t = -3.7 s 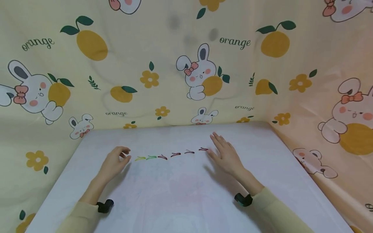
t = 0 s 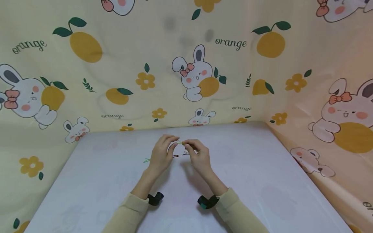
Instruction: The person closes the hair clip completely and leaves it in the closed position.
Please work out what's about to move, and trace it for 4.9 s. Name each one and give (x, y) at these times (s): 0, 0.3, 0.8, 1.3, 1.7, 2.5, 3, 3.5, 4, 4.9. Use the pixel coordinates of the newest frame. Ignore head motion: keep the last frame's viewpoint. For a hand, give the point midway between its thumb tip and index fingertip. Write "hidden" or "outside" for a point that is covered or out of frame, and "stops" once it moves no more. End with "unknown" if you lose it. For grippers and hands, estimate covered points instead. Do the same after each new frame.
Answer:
yellow hair clip: (180, 142) (181, 143) (180, 145) (179, 146) (178, 148) (177, 147) (173, 149) (166, 153) (156, 159) (146, 169)
left hand: (181, 140) (183, 141) (181, 144) (179, 146) (179, 147) (178, 148) (173, 150) (165, 152) (156, 159) (145, 170)
right hand: (188, 144) (189, 143) (188, 145) (186, 146) (185, 148) (185, 148) (181, 148) (171, 153) (163, 159) (154, 169)

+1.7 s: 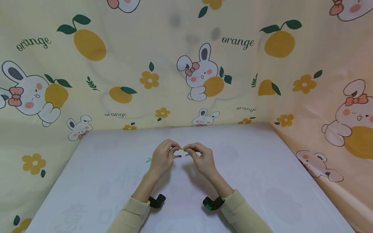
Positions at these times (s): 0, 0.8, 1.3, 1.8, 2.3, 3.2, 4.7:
yellow hair clip: (182, 148) (180, 148) (177, 150) (170, 153) (160, 159) (149, 169) (149, 170)
left hand: (183, 147) (181, 148) (177, 150) (168, 153) (159, 159) (148, 170) (148, 170)
right hand: (189, 149) (189, 148) (184, 148) (175, 154) (166, 159) (156, 169) (156, 169)

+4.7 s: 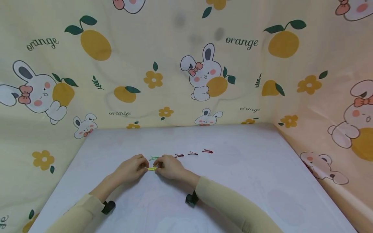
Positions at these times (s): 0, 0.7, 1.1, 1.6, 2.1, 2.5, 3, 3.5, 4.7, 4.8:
green hair clip: (154, 159) (154, 159) (154, 159) (154, 159) (156, 157) (155, 155) (158, 152) (165, 147) (187, 148) (187, 147)
left hand: (151, 169) (151, 159) (154, 158) (155, 160) (154, 158) (155, 156) (157, 152) (165, 147) (187, 147) (186, 148)
right hand: (159, 168) (160, 158) (164, 152) (164, 152) (162, 155) (162, 155) (165, 152) (171, 146) (195, 148) (195, 149)

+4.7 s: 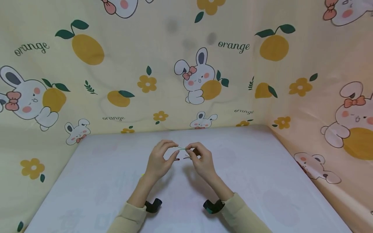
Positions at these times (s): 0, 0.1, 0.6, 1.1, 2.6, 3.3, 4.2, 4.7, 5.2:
green hair clip: (182, 149) (182, 149) (182, 150) (181, 151) (180, 154) (183, 153) (181, 154) (176, 156) (166, 159)
left hand: (182, 149) (181, 150) (181, 152) (180, 152) (180, 155) (182, 155) (181, 156) (176, 157) (167, 160)
right hand: (190, 150) (190, 150) (190, 151) (190, 152) (188, 154) (189, 153) (185, 154) (181, 156) (172, 159)

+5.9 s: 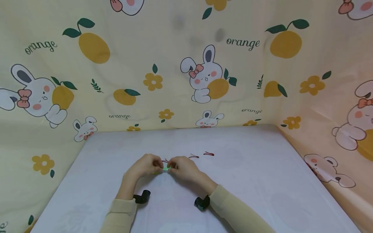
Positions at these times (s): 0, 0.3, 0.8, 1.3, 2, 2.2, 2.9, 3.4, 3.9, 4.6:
red hair clip: (166, 161) (166, 161) (166, 161) (166, 161) (166, 161) (166, 161) (167, 162) (168, 159) (171, 154) (175, 148)
left hand: (165, 170) (165, 172) (165, 173) (166, 172) (169, 154) (169, 154) (167, 161) (168, 159) (171, 155) (175, 148)
right hand: (172, 169) (171, 171) (172, 172) (172, 172) (177, 156) (178, 154) (174, 159) (175, 160) (178, 154) (182, 148)

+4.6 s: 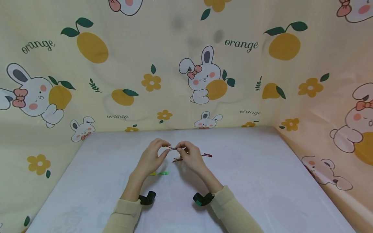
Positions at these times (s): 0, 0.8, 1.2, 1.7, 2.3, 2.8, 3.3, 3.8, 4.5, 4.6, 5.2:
red hair clip: (173, 149) (174, 149) (174, 151) (173, 152) (174, 153) (174, 152) (175, 153) (176, 153) (176, 160) (176, 162) (176, 168)
left hand: (173, 149) (174, 151) (173, 151) (173, 152) (173, 152) (174, 152) (176, 154) (176, 154) (176, 162) (175, 164) (176, 168)
right hand: (180, 149) (181, 149) (180, 150) (180, 152) (181, 152) (181, 151) (182, 152) (180, 153) (181, 162) (181, 163) (182, 168)

